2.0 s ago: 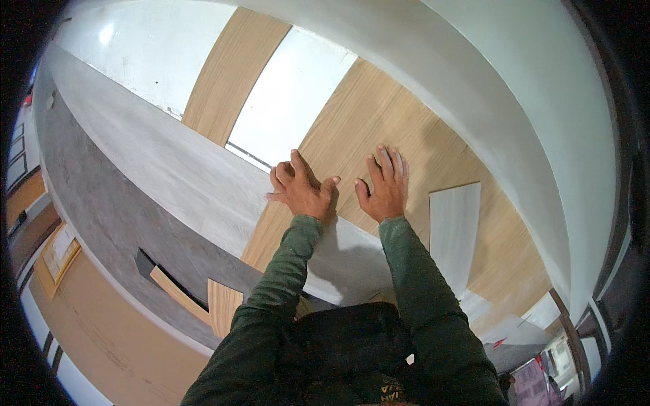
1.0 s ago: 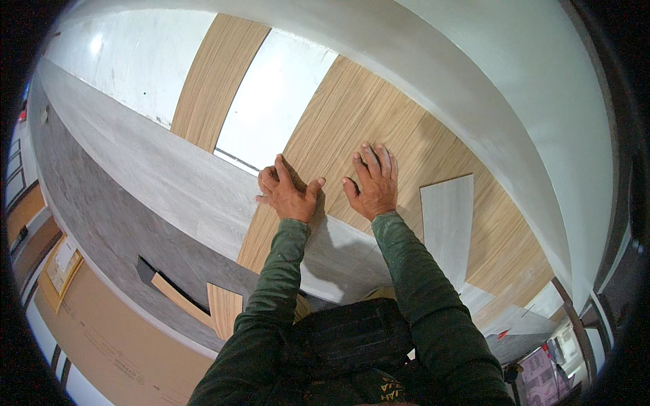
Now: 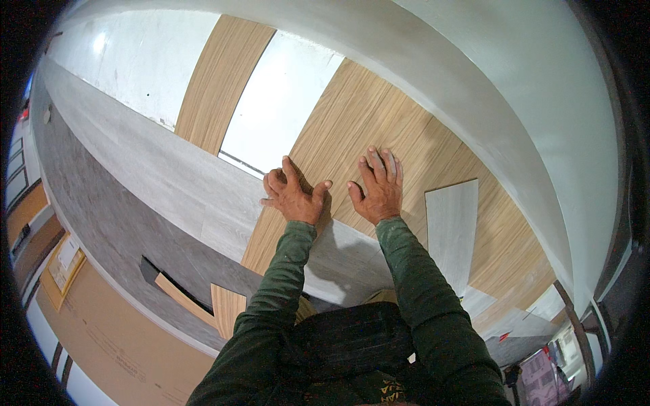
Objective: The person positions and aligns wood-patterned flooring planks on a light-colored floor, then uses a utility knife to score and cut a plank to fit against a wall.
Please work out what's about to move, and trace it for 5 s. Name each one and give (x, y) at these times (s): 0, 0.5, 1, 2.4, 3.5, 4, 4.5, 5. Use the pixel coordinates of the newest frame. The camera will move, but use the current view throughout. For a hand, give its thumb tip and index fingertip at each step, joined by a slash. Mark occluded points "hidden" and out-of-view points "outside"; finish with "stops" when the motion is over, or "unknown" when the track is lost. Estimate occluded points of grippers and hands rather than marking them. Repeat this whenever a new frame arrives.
left hand: (332, 183)/(286, 159) (331, 184)/(287, 162) (317, 215)/(269, 194) (337, 192)/(292, 155) (340, 195)/(293, 158) (340, 195)/(294, 158) (303, 215)/(274, 203) (302, 210)/(275, 196)

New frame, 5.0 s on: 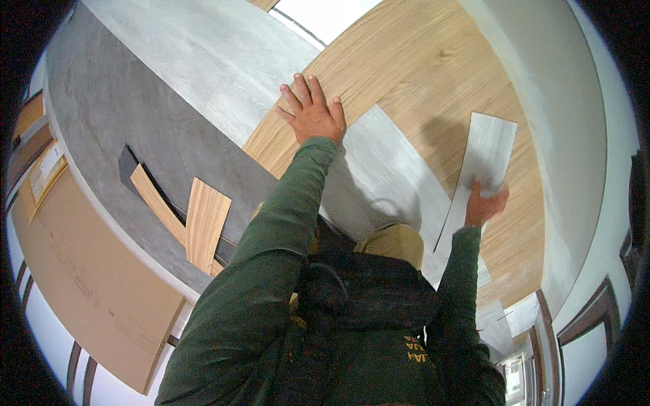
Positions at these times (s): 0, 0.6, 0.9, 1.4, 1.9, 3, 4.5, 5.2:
light grey flooring plank: (475, 181) (482, 187) (409, 116) (337, 106) (348, 127) (337, 124) (340, 118) (342, 117)
left hand: (336, 100)/(310, 78) (336, 96)/(310, 74) (312, 103)/(283, 85) (308, 104)/(263, 92) (283, 75)/(245, 58) (260, 61)/(234, 50) (277, 61)/(248, 49) (296, 44)/(256, 43)
right hand: (477, 178)/(504, 180) (493, 211)/(498, 216) (453, 150)/(466, 150) (367, 116)/(381, 105) (402, 181)/(415, 180) (406, 171)/(405, 176) (412, 173)/(408, 181) (411, 173)/(408, 180)

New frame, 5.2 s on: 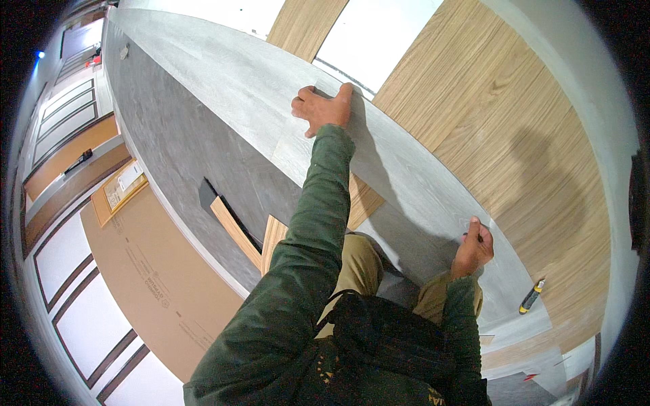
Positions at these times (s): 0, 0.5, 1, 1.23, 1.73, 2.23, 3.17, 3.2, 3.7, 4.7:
light grey flooring plank: (400, 167) (399, 172) (404, 174) (405, 174) (405, 174) (404, 174) (404, 172) (405, 173) (395, 182) (402, 172)
left hand: (348, 90)/(310, 91) (343, 90)/(307, 91) (339, 85)/(305, 89) (338, 81)/(304, 89) (337, 83)/(303, 88) (336, 82)/(305, 91) (339, 84)/(310, 89) (340, 84)/(310, 89) (339, 84)/(308, 89) (347, 86)/(312, 89)
right hand: (476, 218)/(473, 225) (475, 220)/(471, 228) (473, 220)/(471, 227) (473, 219)/(468, 225) (472, 220)/(470, 227) (474, 221)/(471, 229) (475, 222)/(473, 230) (475, 223)/(472, 231) (457, 244)/(459, 253) (474, 230)/(477, 228)

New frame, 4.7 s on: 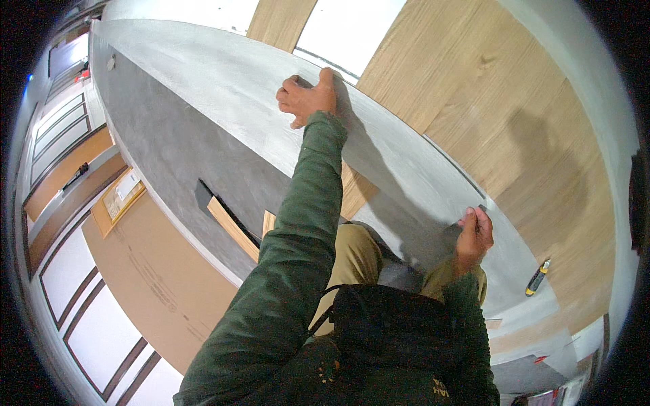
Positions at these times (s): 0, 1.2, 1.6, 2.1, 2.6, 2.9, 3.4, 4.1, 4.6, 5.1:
left hand: (328, 75)/(293, 82) (319, 74)/(287, 80) (321, 74)/(289, 81) (315, 73)/(281, 81) (314, 71)/(282, 83) (316, 71)/(286, 83) (314, 75)/(282, 85) (323, 78)/(290, 86) (314, 70)/(294, 80) (326, 79)/(301, 79)

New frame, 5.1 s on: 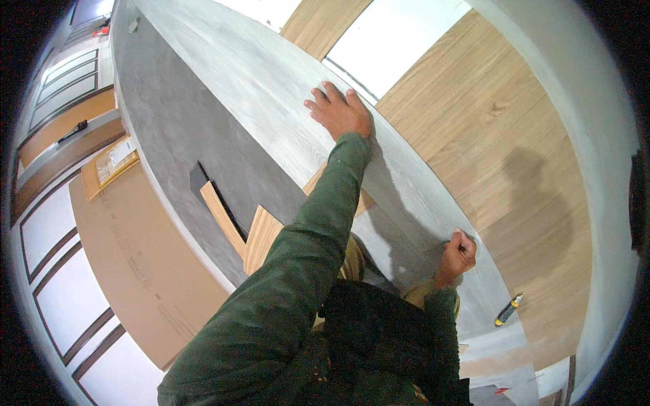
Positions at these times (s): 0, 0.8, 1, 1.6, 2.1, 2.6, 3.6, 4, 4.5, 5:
light grey flooring plank: (391, 178) (419, 187) (415, 187) (414, 187) (414, 190) (419, 191) stops
yellow and black utility knife: (509, 310) (515, 309) (512, 310) (474, 190) (396, 128) (388, 124) stops
left hand: (350, 93)/(327, 86) (380, 122)/(357, 109) (377, 125)/(354, 113) (379, 124)/(358, 110) (384, 127)/(362, 110) (386, 129)/(363, 111) (386, 128)/(365, 110) (385, 125)/(366, 110) (383, 123)/(363, 107) (382, 121)/(362, 106)
right hand: (458, 232)/(457, 235) (511, 303)/(526, 309) (509, 306)/(518, 308) (477, 201)/(478, 185) (406, 142)/(410, 130) (403, 134)/(403, 126) (395, 131)/(405, 137) (392, 130)/(404, 137) stops

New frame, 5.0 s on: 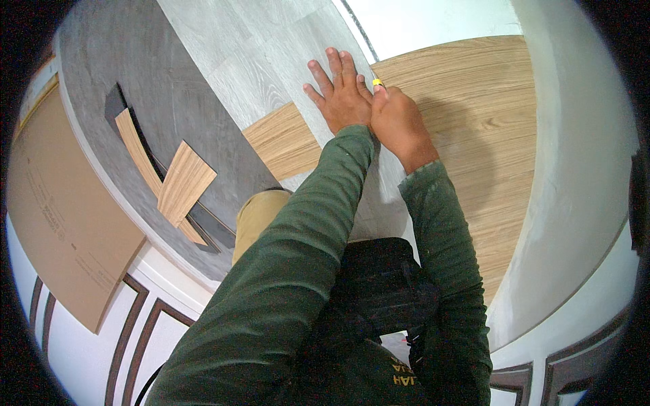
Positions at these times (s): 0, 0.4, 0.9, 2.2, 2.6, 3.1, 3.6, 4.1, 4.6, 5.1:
light grey flooring plank: (378, 167) (379, 166) (380, 166) (375, 167) (375, 165) (373, 164) (373, 165) (373, 165) (375, 163) (358, 152)
yellow and black utility knife: (379, 87) (380, 87) (380, 88) (395, 122) (401, 141) (404, 148) (406, 158) (411, 169) (434, 199) (432, 240)
right hand: (374, 89)/(381, 104) (375, 87)/(381, 101) (375, 87)/(381, 101) (387, 121)/(392, 133) (396, 140)/(400, 149) (397, 147)/(401, 156) (400, 157)/(404, 165) (406, 168)/(410, 174) (429, 196)/(429, 191) (397, 195)/(426, 184)

